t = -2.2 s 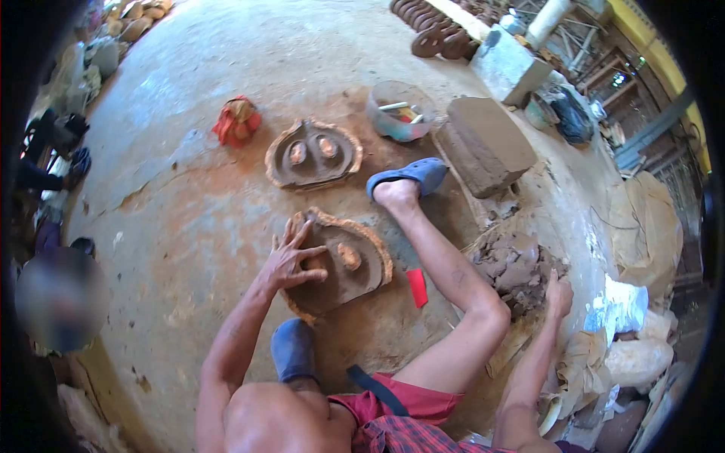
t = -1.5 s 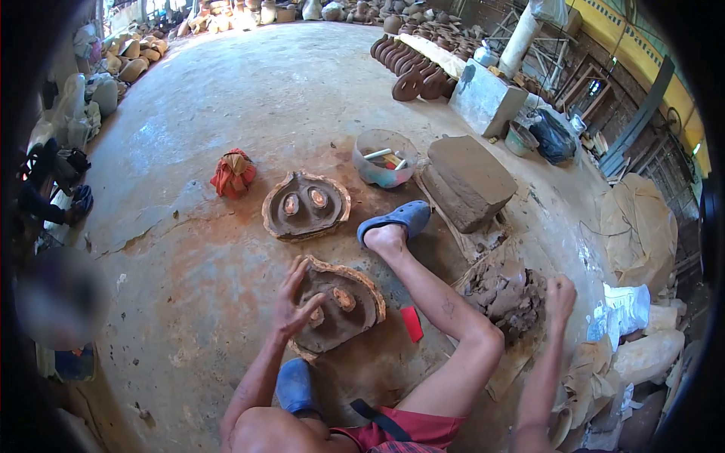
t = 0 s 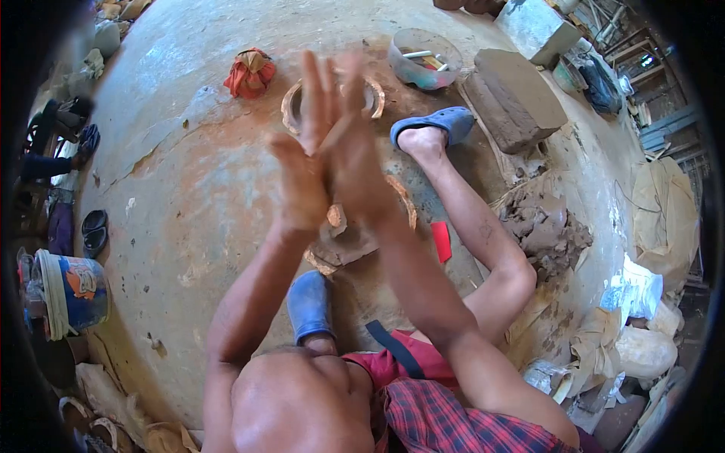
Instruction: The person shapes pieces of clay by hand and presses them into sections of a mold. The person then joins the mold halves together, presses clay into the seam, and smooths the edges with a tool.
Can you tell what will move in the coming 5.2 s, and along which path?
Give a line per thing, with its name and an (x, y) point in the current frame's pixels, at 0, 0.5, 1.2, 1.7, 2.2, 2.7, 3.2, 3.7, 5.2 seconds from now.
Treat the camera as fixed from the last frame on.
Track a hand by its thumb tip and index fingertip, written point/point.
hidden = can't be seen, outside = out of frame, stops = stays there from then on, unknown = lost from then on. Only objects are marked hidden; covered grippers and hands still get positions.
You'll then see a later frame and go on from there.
rolled clay coil: hidden hidden hidden (323, 178) (343, 153) (326, 197) (331, 198) (334, 207) (338, 210)
left hand: (262, 152)/(317, 63) (257, 151)/(305, 107) (267, 162)/(319, 127) (268, 171)/(321, 137) (276, 173)/(273, 152) (337, 226)/(316, 192) (346, 223)/(326, 191) (344, 227)/(338, 189) (299, 229)/(294, 213)
right hand: (323, 119)/(352, 65) (280, 155)/(323, 79) (300, 199)/(339, 123) (331, 155)/(370, 117) (347, 164)/(340, 144) (337, 194)/(320, 192) (345, 195)/(329, 194) (350, 205)/(346, 199) (356, 231)/(348, 208)

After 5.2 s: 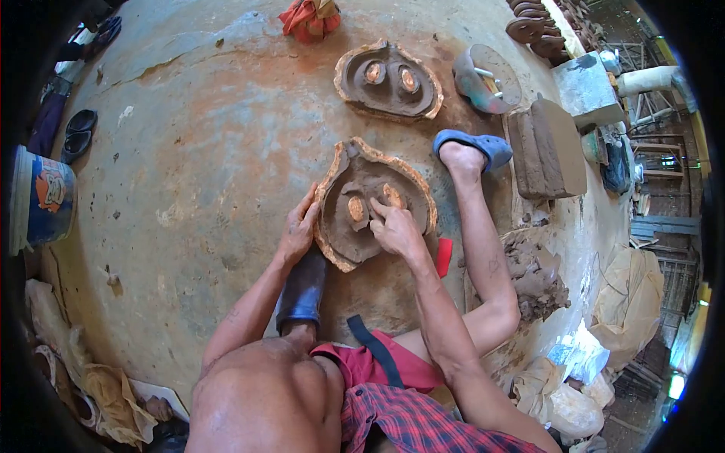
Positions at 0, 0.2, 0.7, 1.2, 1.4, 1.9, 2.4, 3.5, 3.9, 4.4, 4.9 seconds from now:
rolled clay coil: (365, 197) (367, 198) (368, 207) (368, 211) (367, 214) (362, 223) (355, 225) (346, 207) (345, 205) (349, 193) hidden
left hand: (317, 203)/(313, 183) (317, 202)/(315, 183) (316, 202)/(314, 183) (317, 204)/(308, 184) (342, 231)/(328, 213) (355, 255)/(342, 247) (329, 233)/(332, 219) (314, 220)/(318, 190) (314, 220)/(316, 190) (316, 221)/(315, 191) (318, 217)/(312, 197)
right hand: (378, 226)/(374, 198) (377, 226)/(375, 200) (366, 234)/(375, 213) (357, 242)/(373, 227) (367, 240)/(378, 225) (365, 235)/(367, 180) (352, 235)/(372, 188) (338, 221)/(371, 195) (338, 213)/(370, 197) (337, 202)/(370, 198) (346, 189)/(375, 193)

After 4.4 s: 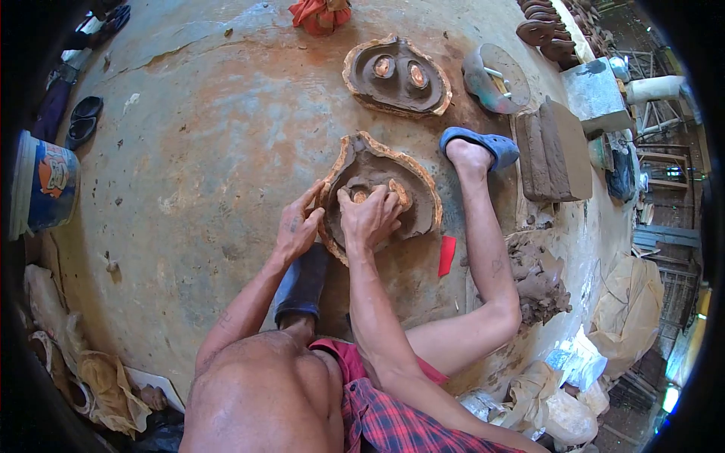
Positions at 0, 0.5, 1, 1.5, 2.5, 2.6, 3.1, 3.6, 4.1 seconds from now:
left hand: (319, 213)/(320, 183) (321, 209)/(316, 189) (317, 204)/(321, 192) (318, 188)/(324, 181) (327, 177)/(332, 172) (327, 176)/(334, 173) (327, 176)/(332, 175) (326, 180)/(330, 176) (323, 208)/(326, 199)
right hand: (341, 195)/(375, 192) (351, 182)/(380, 187) (341, 203)/(359, 190) (340, 213)/(345, 189) (401, 201)/(409, 206) (401, 196)/(404, 196) (393, 209)/(377, 177) (371, 253)/(378, 238) (393, 212)/(386, 185)

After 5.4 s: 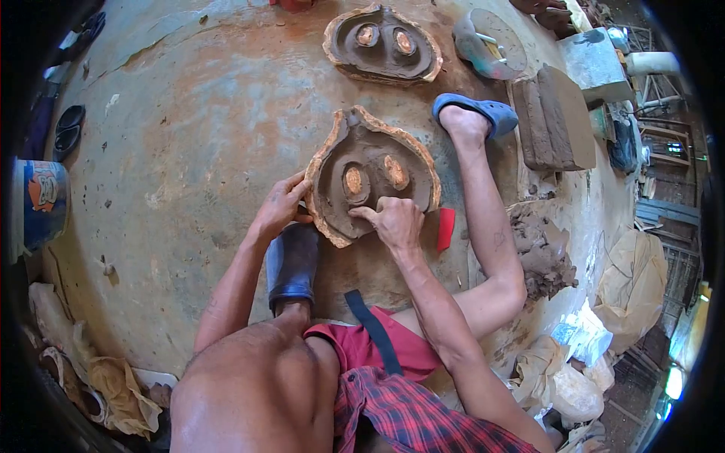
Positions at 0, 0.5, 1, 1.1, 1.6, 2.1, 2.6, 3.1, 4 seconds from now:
rolled clay coil: hidden hidden hidden hidden hidden hidden (565, 267) (420, 187) hidden
left hand: (310, 180)/(316, 174) (310, 180)/(315, 173) (306, 170)/(308, 163) (304, 169)/(307, 166) (302, 167)/(304, 171) (308, 167)/(311, 168) (388, 161)/(380, 134) (410, 140)/(431, 163) unknown
right hand: (353, 212)/(382, 216) (342, 207)/(366, 214) (522, 257)/(523, 254) (561, 275)/(561, 274) (545, 256)/(560, 262) (556, 257)/(559, 256) (559, 261)/(561, 253) (429, 213)/(468, 154) (408, 183)/(481, 95)

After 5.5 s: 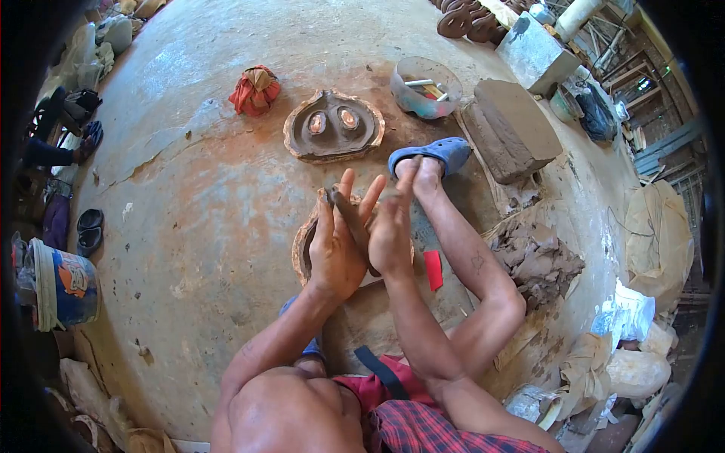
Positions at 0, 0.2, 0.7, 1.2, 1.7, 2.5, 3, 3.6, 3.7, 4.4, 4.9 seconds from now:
rolled clay coil: (352, 224) (339, 213) (341, 233) (341, 231) (367, 245) (360, 258) (357, 255) (355, 243) (356, 243) (353, 237) (352, 230)
left hand: (311, 198)/(356, 170) (307, 198)/(346, 162) (292, 196)/(328, 172) (300, 204)/(345, 185) (361, 250)/(353, 235) (350, 264)/(342, 255) (347, 258)/(341, 248) (348, 239)/(345, 228) (347, 239)/(346, 227) (346, 231)/(345, 218) (342, 222)/(345, 212)
right hand: (384, 189)/(414, 161) (366, 211)/(400, 170) (435, 243)/(429, 180) (376, 210)/(411, 181) (396, 255)/(399, 244) (379, 262)/(380, 232) (374, 262)/(378, 231) (363, 255)/(378, 232) (363, 255)/(378, 233) (356, 246)/(373, 227) (354, 239)/(373, 228)

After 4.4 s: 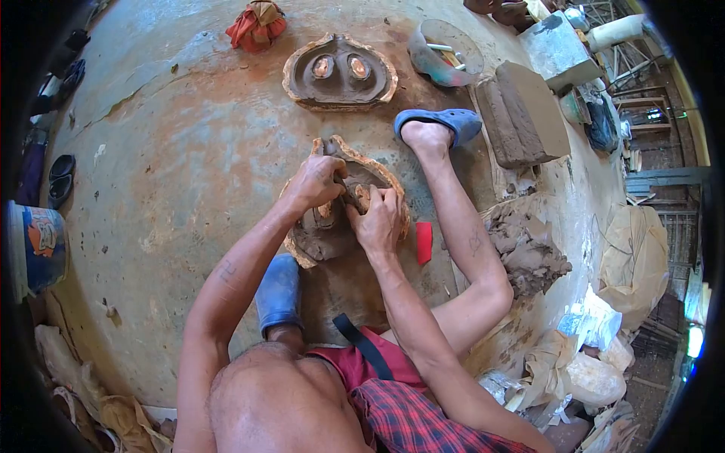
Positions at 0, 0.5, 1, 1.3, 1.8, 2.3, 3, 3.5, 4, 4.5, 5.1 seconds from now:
rolled clay coil: (348, 197) (348, 190) (347, 182) (342, 189) (345, 192) (348, 185) (360, 177) (366, 180) (367, 183) (356, 187) (358, 185)
left hand: (341, 190)/(342, 175) (339, 179)/(342, 169) (336, 172)/(344, 157) (322, 179)/(321, 150) (358, 216)/(335, 182) (367, 216)/(333, 177) (362, 214)/(349, 171) (366, 217)/(355, 170) (362, 212)/(359, 163) (286, 186)/(285, 173) (282, 187)/(289, 180)
right hand: (349, 208)/(371, 190) (348, 200)/(371, 191) (346, 189)/(372, 182) (357, 168)/(361, 153) (338, 170)/(335, 149) (341, 166)/(343, 146) (365, 174)/(365, 168) (365, 178)/(376, 181) (377, 190)/(372, 175) (388, 193)/(370, 179) (388, 197)/(373, 184)

